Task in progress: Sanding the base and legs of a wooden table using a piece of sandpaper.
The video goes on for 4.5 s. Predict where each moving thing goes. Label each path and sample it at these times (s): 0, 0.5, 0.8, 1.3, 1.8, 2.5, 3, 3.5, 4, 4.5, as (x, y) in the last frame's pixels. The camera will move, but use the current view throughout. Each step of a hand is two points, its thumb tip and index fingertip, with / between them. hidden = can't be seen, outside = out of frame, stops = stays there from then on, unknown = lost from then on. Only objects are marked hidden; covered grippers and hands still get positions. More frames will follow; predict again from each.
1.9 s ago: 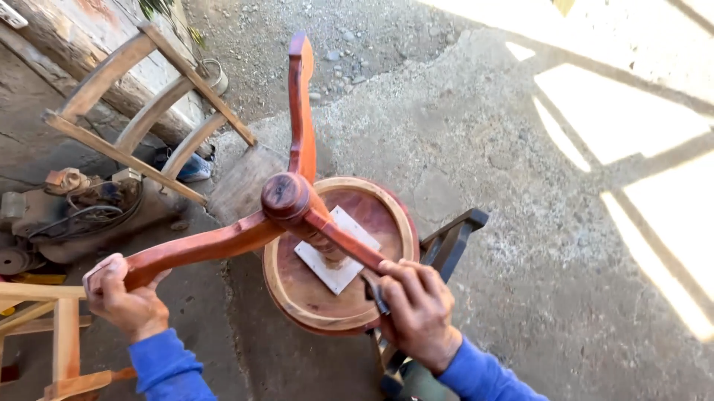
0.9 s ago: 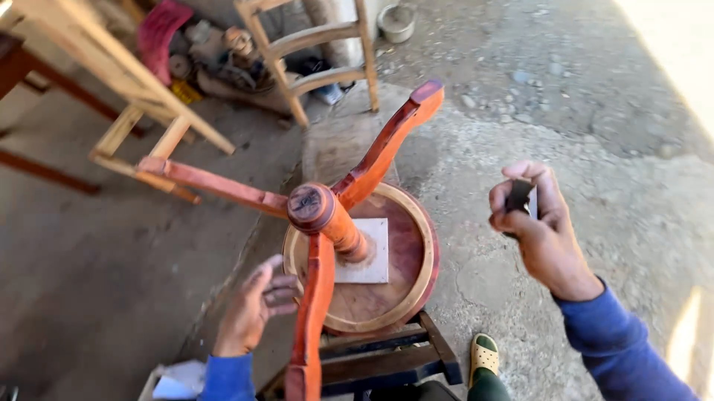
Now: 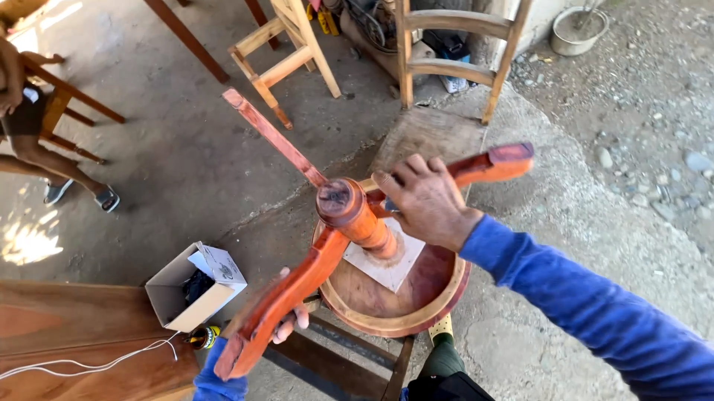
round wooden three-legged pedestal table: (366, 227) (367, 220) (379, 223) (383, 232) (379, 220) (383, 216) (401, 217) (440, 220) (452, 223) (437, 227)
dark gray piece of sandpaper: (388, 205) (387, 203) (401, 201) (399, 212) (398, 204) (418, 212) (450, 225) (486, 236) (499, 228) (515, 168)
left hand: (278, 273)/(310, 283) (303, 268)/(305, 251) (298, 184)/(287, 183) (324, 165)/(319, 151) (328, 150)/(321, 148) (333, 149)/(322, 146) (362, 151)/(350, 148) (381, 185)/(357, 172) (371, 189)/(358, 186) (391, 168)/(377, 168)
right hand: (391, 210)/(376, 176) (402, 205)/(399, 192) (409, 201)/(400, 191) (411, 209)/(404, 199) (412, 205)/(410, 199) (427, 212)/(421, 197) (463, 222)/(453, 206) (494, 234)/(481, 215) (507, 228)/(496, 212) (511, 178)/(492, 174)

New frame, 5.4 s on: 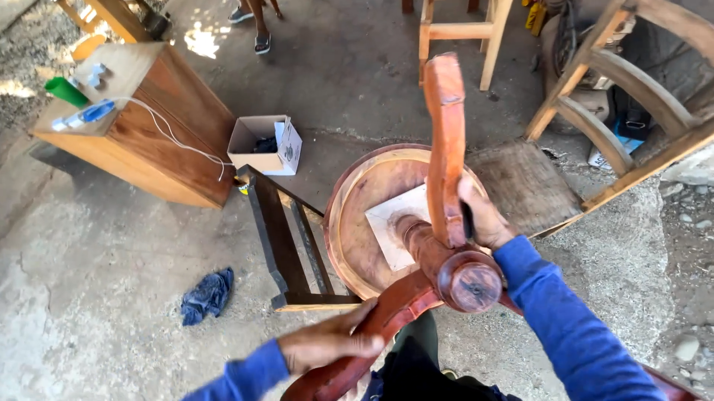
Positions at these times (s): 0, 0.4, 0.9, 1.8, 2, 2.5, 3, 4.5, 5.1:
round wooden three-legged pedestal table: (431, 250) (426, 267) (429, 278) (413, 237) (414, 233) (426, 237) (432, 238) (460, 270) (468, 271)
dark gray piece of sandpaper: (467, 221) hidden hidden hidden hidden hidden hidden hidden (600, 397)
left hand: (379, 341)/(375, 307) (380, 377)/(395, 321) (382, 366)/(397, 327) (374, 381)/(384, 325) (373, 376)/(384, 320) (394, 377)/(404, 322) (427, 367)/(420, 311) outside/(439, 372) outside/(446, 362)
right hand: (457, 183)/(438, 169) (485, 174)/(453, 191) (528, 213)/(479, 238) (538, 209)/(486, 232) (538, 205)/(485, 229) (536, 189)/(481, 200) (534, 169)/(473, 175) (594, 278)/(530, 268) (703, 361)/(669, 342)

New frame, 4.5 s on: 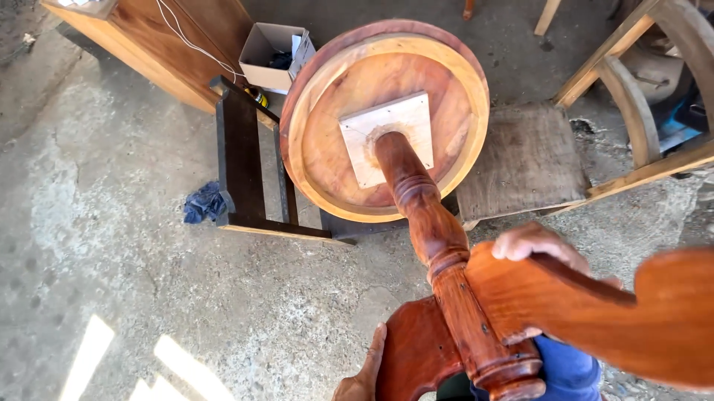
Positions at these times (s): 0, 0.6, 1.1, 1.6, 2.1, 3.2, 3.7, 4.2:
round wooden three-legged pedestal table: (433, 228) (446, 230) (461, 253) (478, 242) (479, 258) (504, 245) (535, 193) (490, 241)
dark gray piece of sandpaper: hidden (538, 384) outside outside outside hidden hidden hidden
left hand: (407, 383)/(378, 328) (421, 395)/(391, 317) (413, 321)/(387, 257) (334, 86)/(302, 33) (345, 135)/(306, 94) (352, 114)/(378, 105) (456, 69)/(445, 105) (402, 71)/(386, 108)
right hand: (592, 283)/(516, 248) (664, 384)/(634, 355) (648, 391)/(649, 364) (710, 396)/(671, 377) (696, 383)/(686, 384) unknown

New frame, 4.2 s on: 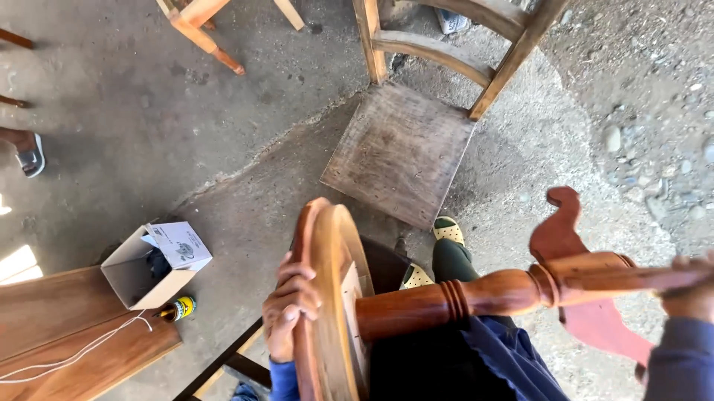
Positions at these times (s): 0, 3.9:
round wooden three-legged pedestal table: (482, 295) (386, 255)
left hand: (294, 307)/(310, 320) outside
right hand: (705, 250)/(692, 253) (439, 110)/(442, 111)

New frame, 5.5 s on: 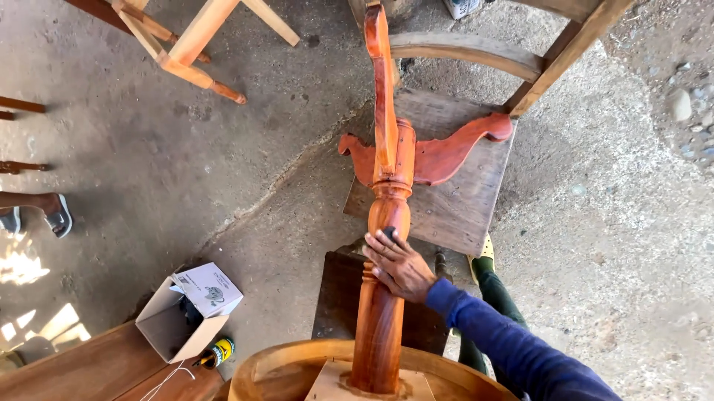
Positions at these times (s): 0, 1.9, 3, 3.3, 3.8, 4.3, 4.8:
round wooden three-legged pedestal table: hidden (398, 270) hidden hidden (375, 260) (358, 262) (341, 243)
dark gray piece of sandpaper: (388, 235) (402, 287) (477, 243) (485, 172) (454, 147) (439, 143) (371, 68)
right hand: (375, 268)/(366, 246) (392, 319)/(379, 299) (479, 225)/(488, 235) (486, 163)/(496, 171) (449, 145)/(443, 134) (439, 146)/(432, 137) (379, 57)/(379, 60)

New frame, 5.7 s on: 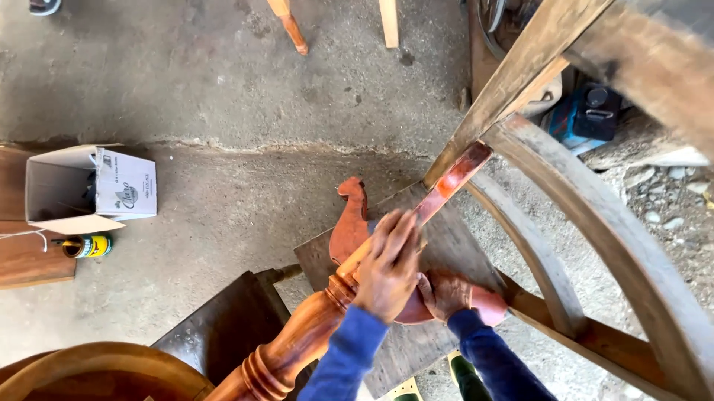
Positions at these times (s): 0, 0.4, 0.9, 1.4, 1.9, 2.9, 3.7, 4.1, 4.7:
round wooden three-legged pedestal table: (297, 341) (289, 328) (287, 323) (292, 320) (289, 316) (290, 314) (288, 308) (288, 307) (290, 300)
dark gray piece of sandpaper: (411, 232) (390, 231) (411, 204) (401, 205) (389, 223) (372, 237) (372, 226) (394, 212) (424, 152)
left hand: (415, 253)/(417, 224) (388, 255)/(391, 230) (405, 247)/(403, 207) (390, 244)/(391, 210) (384, 248)/(383, 217) (375, 255)/(375, 219) (375, 245)/(374, 215) (390, 233)/(393, 201) (413, 170)/(425, 134)
right hand: (416, 276)/(426, 279) (411, 271)/(419, 276) (411, 269)/(419, 273) (409, 265)/(419, 271) (409, 264)/(418, 269) (409, 261)/(417, 268) (408, 255)/(415, 261) (410, 258)/(417, 262) (404, 259)/(409, 256)

